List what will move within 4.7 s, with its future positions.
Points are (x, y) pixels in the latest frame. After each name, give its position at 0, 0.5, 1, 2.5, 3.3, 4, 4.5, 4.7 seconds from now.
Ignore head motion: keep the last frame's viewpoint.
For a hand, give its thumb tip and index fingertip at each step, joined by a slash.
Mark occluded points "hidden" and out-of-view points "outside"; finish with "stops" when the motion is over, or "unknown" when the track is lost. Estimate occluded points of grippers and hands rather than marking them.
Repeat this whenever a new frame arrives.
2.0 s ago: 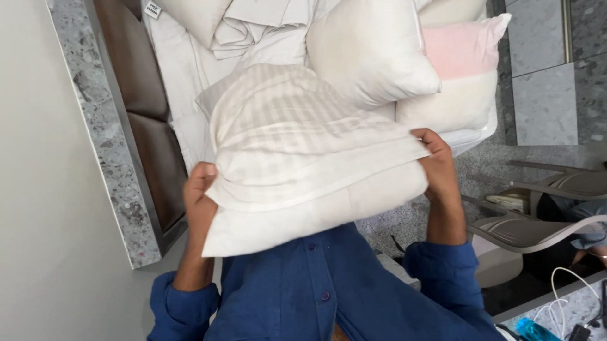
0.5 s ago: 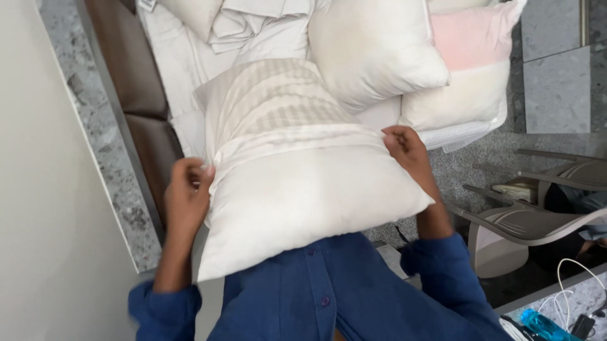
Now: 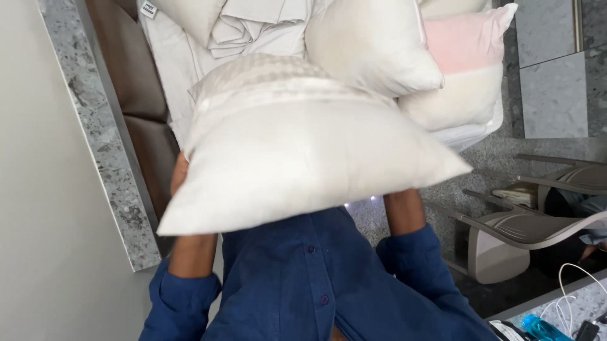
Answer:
white pillow: (303, 161) (310, 140) (311, 173) (350, 67) (381, 121) (331, 168) (302, 165) (299, 168)
cream striped pillowcase: (275, 78) (282, 79) (284, 106) (296, 150) (311, 29) (259, 85) (226, 97) (238, 89)
left hand: (204, 170)/(212, 150) (193, 137)/(215, 129) (213, 146)/(210, 145) (261, 80)/(264, 70) (355, 106)/(354, 95) (301, 151)/(293, 140) (247, 158)/(252, 164) (240, 152)/(245, 160)
right hand: (404, 152)/(390, 137) (430, 120)/(405, 102) (418, 133)/(405, 120) (374, 125)/(368, 117) (351, 177)/(343, 153) (309, 142)/(300, 129) (310, 120)/(304, 115) (312, 125)/(312, 125)

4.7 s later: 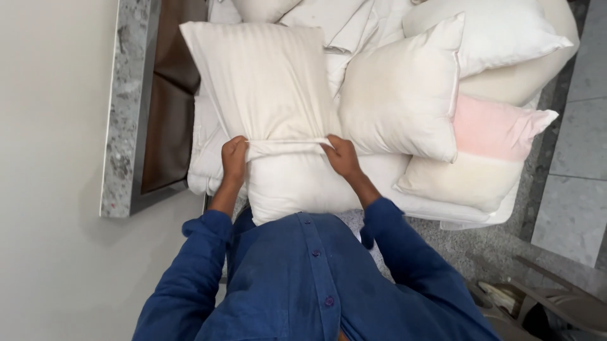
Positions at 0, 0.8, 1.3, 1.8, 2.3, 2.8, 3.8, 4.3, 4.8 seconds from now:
white pillow: (294, 178) (286, 171) (288, 177) (286, 175) (297, 174) (324, 174) (304, 191) (311, 191) (314, 176)
cream striped pillowcase: (267, 83) (306, 77) (310, 88) (309, 84) (313, 80) (262, 81) (265, 94) (271, 103) (282, 82)
left hand: (246, 141)/(248, 150) (253, 124)/(252, 132) (260, 133)/(259, 128) (251, 112)/(248, 117) (271, 146)/(264, 135) (262, 178)/(268, 165) (271, 164)/(270, 165) (270, 172)/(270, 166) (253, 141)/(260, 141)
right hand: (323, 143)/(323, 143) (337, 152)/(340, 148) (339, 159)/(352, 148) (356, 153)/(353, 153) (333, 145)/(338, 141) (259, 170)/(252, 152) (305, 170)/(305, 160) (319, 163)/(323, 140) (346, 129)/(346, 129)

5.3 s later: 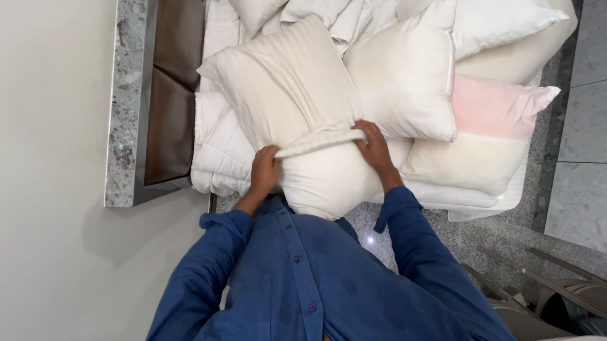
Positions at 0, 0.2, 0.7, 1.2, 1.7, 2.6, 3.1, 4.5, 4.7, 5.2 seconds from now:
white pillow: (327, 172) (326, 169) (326, 167) (300, 164) (289, 165) (272, 159) (272, 153) (289, 151) (280, 149) (275, 146)
cream striped pillowcase: (285, 87) (282, 84) (284, 87) (309, 53) (303, 74) (294, 76) (296, 70) (313, 62) (310, 65) (307, 63)
left hand: (280, 159)/(279, 151) (276, 146)/(279, 146) (289, 176)/(268, 151) (251, 124)/(247, 102) (253, 136)/(248, 122) (247, 97)/(246, 99) (264, 97)/(263, 99) (248, 122)/(250, 124) stops
right hand: (353, 137)/(353, 125) (350, 125)/(353, 127) (351, 131)/(359, 115) (355, 117)/(353, 117) (321, 148)/(330, 127) (320, 135)/(320, 127) (303, 109)/(307, 107) (345, 134)/(357, 121) (305, 126)/(306, 118) (291, 120)/(294, 115)

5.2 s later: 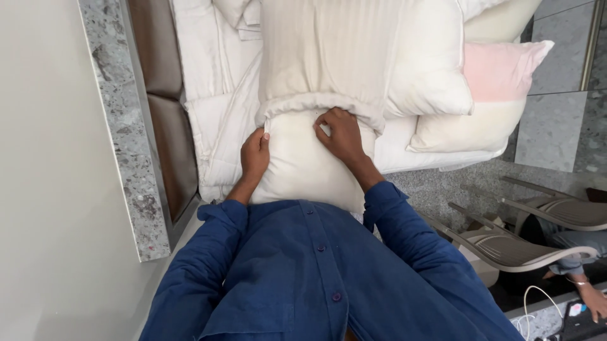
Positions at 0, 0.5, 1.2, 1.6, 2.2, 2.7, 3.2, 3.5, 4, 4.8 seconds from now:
white pillow: (303, 154) (316, 148) (306, 168) (320, 165) (304, 168) (299, 141) (318, 169) (317, 163) (314, 162) (304, 153)
cream striped pillowcase: (325, 57) (323, 50) (281, 47) (313, 33) (258, 67) (268, 47) (311, 77) (307, 72) (299, 72) (293, 57)
left hand: (266, 133)/(266, 131) (288, 119)/(271, 109) (265, 149)/(254, 128) (320, 126)/(295, 89) (260, 148)/(250, 134) (253, 120)/(243, 100) (260, 136)/(242, 127) (255, 122)/(254, 117) (257, 116)/(257, 130) (263, 100)/(258, 96)
right hand: (319, 126)/(322, 120) (361, 120)/(360, 110) (291, 130)/(294, 111) (319, 94)/(323, 101) (303, 129)/(314, 103) (345, 102)/(354, 92) (367, 132)/(375, 117) (358, 113)/(356, 110) (355, 106)/(353, 115) (340, 97)/(345, 92)

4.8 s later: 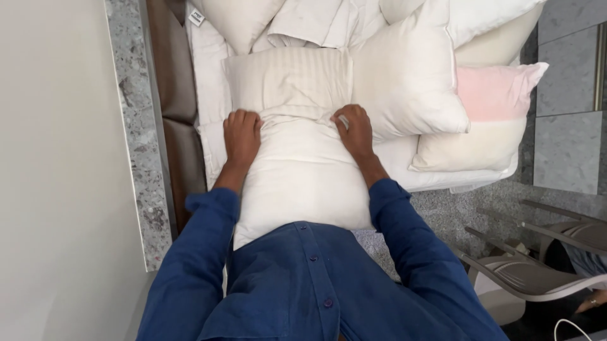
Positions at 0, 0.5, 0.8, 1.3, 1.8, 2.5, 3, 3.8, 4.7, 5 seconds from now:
white pillow: (301, 170) (298, 170) (296, 174) (295, 158) (293, 170) (290, 164) (294, 169) stops
cream striped pillowcase: (289, 83) (288, 85) (290, 86) (289, 70) (303, 74) stops
left hand: (262, 121)/(258, 118) (248, 120)/(249, 118) (251, 122)/(243, 120) (251, 124)/(235, 108) (256, 132)/(241, 119) (259, 131)/(247, 129) (263, 138)/(253, 132) stops
right hand: (333, 118)/(338, 113) (336, 113)/(338, 115) (336, 116)/(341, 115) (340, 121)/(344, 107) (341, 146)/(347, 134) (320, 154)/(324, 144) (328, 156)/(329, 149) stops

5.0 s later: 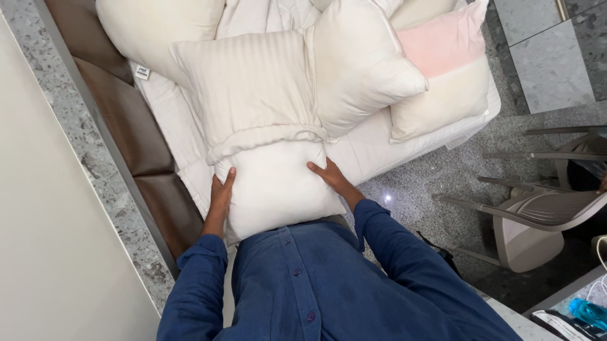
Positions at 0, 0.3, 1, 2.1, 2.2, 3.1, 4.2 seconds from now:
white pillow: (280, 182) (280, 182) (284, 185) (295, 59) (324, 109) (279, 69) (284, 83)
cream striped pillowcase: (256, 92) (252, 91) (256, 96) (302, 33) (323, 125) (311, 165) (314, 170)
left hand: (235, 167)/(227, 165) (237, 172)/(226, 174) (237, 166)/(229, 168) (207, 106)/(186, 75) (214, 106)/(198, 78) (262, 156)/(258, 127) (252, 172)/(247, 146)
right hand: (307, 162)/(309, 153) (333, 159)/(320, 154) (325, 155)/(322, 157) (344, 91)/(335, 84) (347, 101)/(337, 95) (330, 121)/(335, 87) (340, 127)/(340, 100)

